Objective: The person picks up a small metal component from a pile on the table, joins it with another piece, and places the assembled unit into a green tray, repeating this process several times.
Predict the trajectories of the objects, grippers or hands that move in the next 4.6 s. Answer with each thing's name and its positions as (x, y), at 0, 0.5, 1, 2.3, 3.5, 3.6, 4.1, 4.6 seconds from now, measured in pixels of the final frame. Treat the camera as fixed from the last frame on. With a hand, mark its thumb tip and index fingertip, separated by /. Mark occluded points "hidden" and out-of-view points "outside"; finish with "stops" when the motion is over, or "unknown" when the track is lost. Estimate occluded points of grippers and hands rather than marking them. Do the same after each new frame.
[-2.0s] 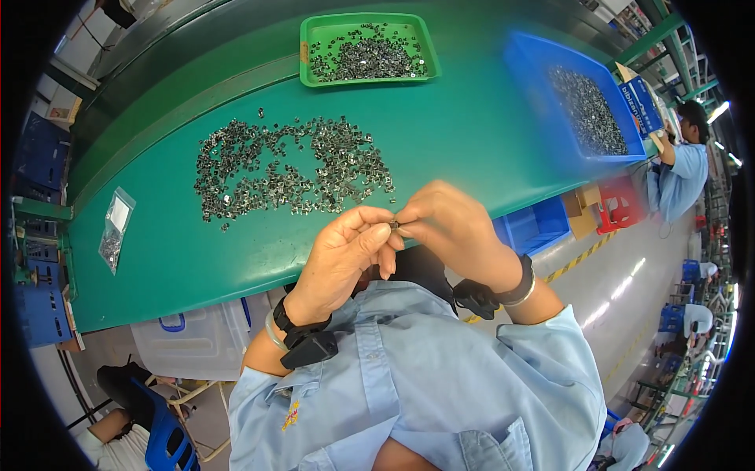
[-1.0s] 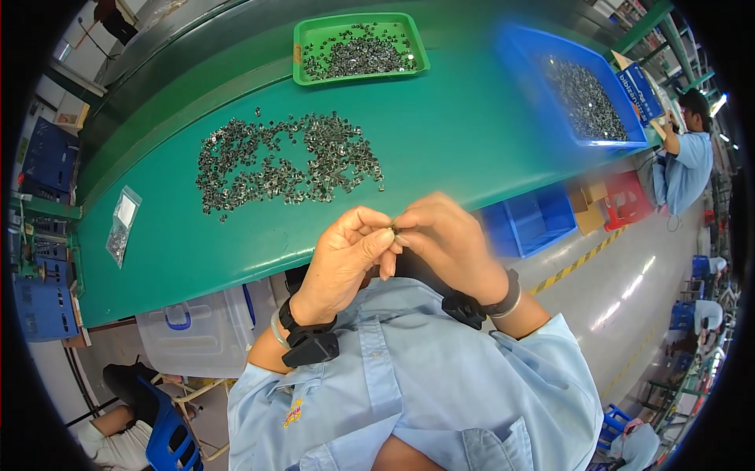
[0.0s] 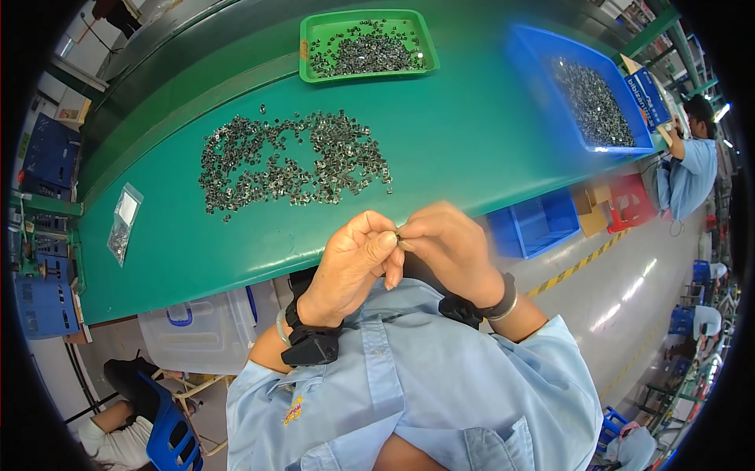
small dark metal component: (399, 237) (403, 241) (393, 256) hidden hidden hidden hidden hidden
small dark metal component: (389, 191) (389, 191) (389, 191) (389, 191) (388, 228) stops
left hand: (386, 232)/(394, 232) (389, 236)/(393, 241) (378, 249)/(383, 254) (354, 210)/(369, 206) (374, 222)/(388, 228) (374, 223)/(389, 229) (374, 225)/(389, 228) (378, 229)/(384, 231)
right hand: (403, 245)/(407, 230) (408, 246)/(412, 236) (398, 257)/(404, 253) (400, 41)/(402, 36) (397, 235)/(398, 219) (397, 236)/(399, 223) (397, 232)/(395, 219) (396, 237)/(392, 225)

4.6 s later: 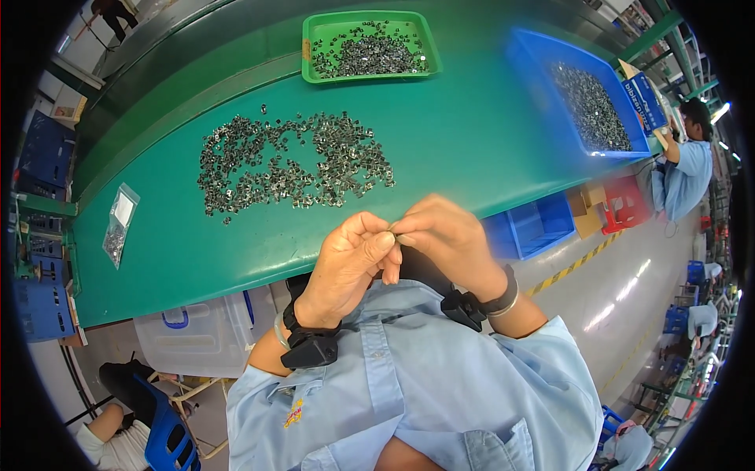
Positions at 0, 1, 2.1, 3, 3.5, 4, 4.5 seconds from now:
small dark metal component: (394, 233) (391, 254) (393, 225) hidden hidden hidden hidden
small dark metal component: hidden hidden hidden (392, 185) (394, 211) (390, 220) (390, 217)
left hand: (383, 233)/(389, 235) (374, 248)/(383, 254) (376, 218)/(385, 230) (361, 216)/(376, 216) (379, 212)/(396, 214) (376, 210)/(389, 225) (379, 209)/(390, 223)
right hand: (401, 240)/(397, 229) (395, 260)/(400, 251) (399, 228)/(404, 218) (407, 192)/(407, 180) (404, 217)/(408, 205) (402, 230)/(400, 214) (402, 224)/(401, 212)

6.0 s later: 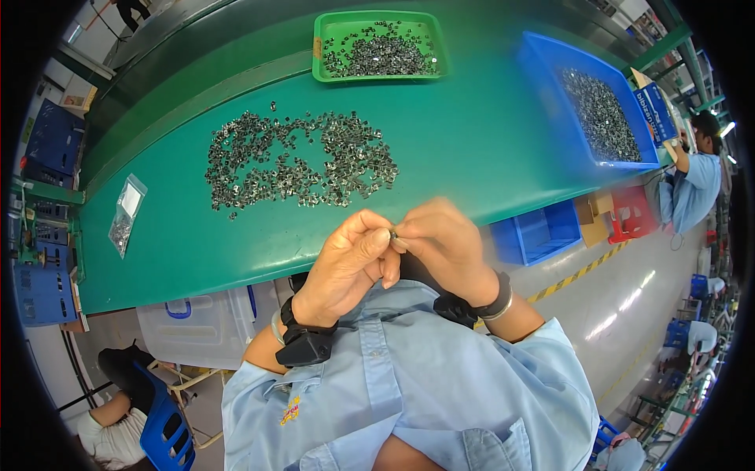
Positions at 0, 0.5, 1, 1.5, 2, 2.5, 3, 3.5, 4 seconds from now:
small dark metal component: (393, 233) (390, 241) (398, 243) (404, 211) hidden hidden hidden hidden hidden
small dark metal component: hidden hidden hidden hidden hidden hidden (406, 164) (404, 165) (393, 200)
left hand: (376, 229)/(388, 234) (374, 235)/(386, 239) (383, 236)/(389, 243) (377, 224)/(391, 228) (362, 213)/(379, 213) (366, 216)/(381, 214) (362, 215)/(378, 212) (361, 217)/(377, 215) (377, 199)/(392, 199)
right hand: (398, 241)/(404, 233) (396, 246)/(399, 238) (402, 249)/(406, 241) (410, 212)/(413, 203) (414, 87)/(413, 80) (410, 182)/(408, 171) (430, 163)/(424, 156) (418, 173)/(416, 162) (408, 204)/(403, 187)

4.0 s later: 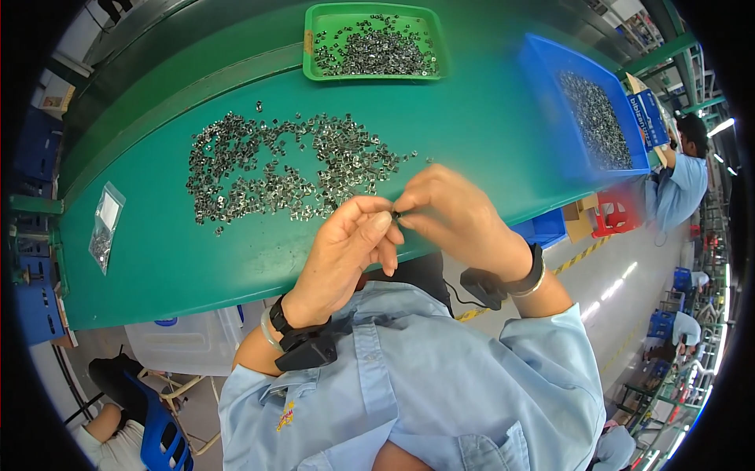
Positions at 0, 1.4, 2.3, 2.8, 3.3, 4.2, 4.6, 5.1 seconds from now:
small dark metal component: (395, 215) (400, 232) (399, 242) (401, 241) (399, 245) (409, 265) (411, 247) hidden
left hand: (377, 214)/(392, 212) (378, 229)/(394, 236) (381, 233)/(389, 242) (382, 235)/(395, 246) (384, 238)/(391, 247) (395, 257)/(400, 260) (396, 248)/(404, 247) (373, 219)/(386, 212)
right hand: (409, 218)/(405, 202) (410, 236)/(416, 226) (404, 247)/(408, 234) (407, 247)/(413, 236) (407, 245)/(411, 238) (407, 268)/(418, 260) (414, 251)/(420, 248) (420, 147)/(421, 139)

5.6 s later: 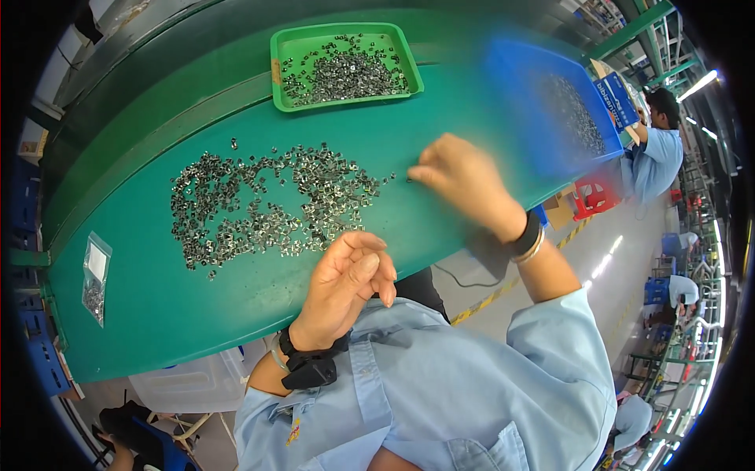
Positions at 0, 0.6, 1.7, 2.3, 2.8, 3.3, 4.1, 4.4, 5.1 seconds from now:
small dark metal component: (409, 179) (402, 240) (406, 262) (403, 268) (409, 271) (411, 286) (405, 264) hidden hidden
left hand: (365, 256)/(379, 243) (384, 247)/(396, 243) (395, 263)/(402, 264) (392, 268)/(398, 269) (398, 271)/(404, 271) (396, 284)/(401, 281) (386, 260)/(397, 265) (364, 247)/(377, 245) (368, 254)/(381, 250)
right hand: (419, 166)/(426, 154) (408, 243)/(416, 233) (414, 266)/(417, 258) (406, 275)/(412, 266) (414, 273)/(419, 267) (414, 288)/(421, 284) (404, 269)/(412, 263) (411, 113)/(410, 113) (404, 182)/(405, 171)

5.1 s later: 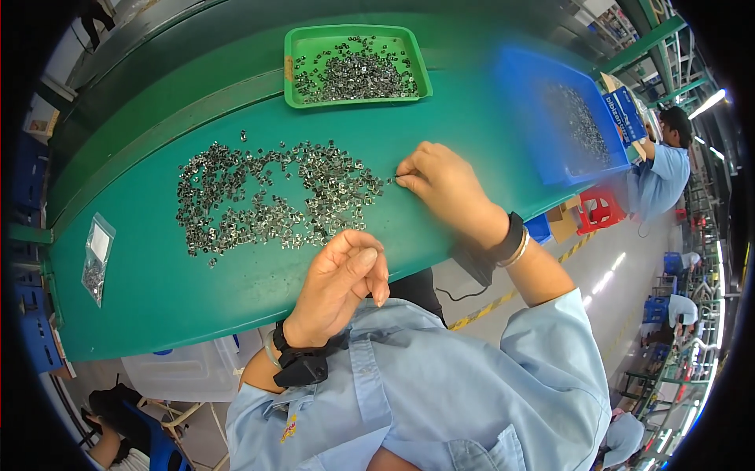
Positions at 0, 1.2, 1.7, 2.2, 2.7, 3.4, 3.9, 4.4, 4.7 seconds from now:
small dark metal component: (394, 179) (414, 280) (421, 292) (398, 292) hidden hidden hidden hidden hidden
small dark metal component: hidden hidden hidden hidden hidden (395, 229) (399, 261) (397, 259) (397, 271)
left hand: (367, 251)/(379, 247) (395, 273)/(399, 276) (400, 281)/(403, 286) (386, 276)/(390, 283) (365, 253)/(382, 248) (377, 244)/(391, 240) (389, 264)/(395, 258) (389, 263)/(394, 262) (386, 268)/(391, 271)
right hand: (406, 183)/(408, 172) (412, 278)/(417, 269) (415, 286)/(422, 280) (400, 286)/(407, 281) (401, 82)/(403, 73) (405, 236)/(407, 224) (406, 267)/(409, 257) (407, 266)/(410, 258) (405, 276)/(408, 267)

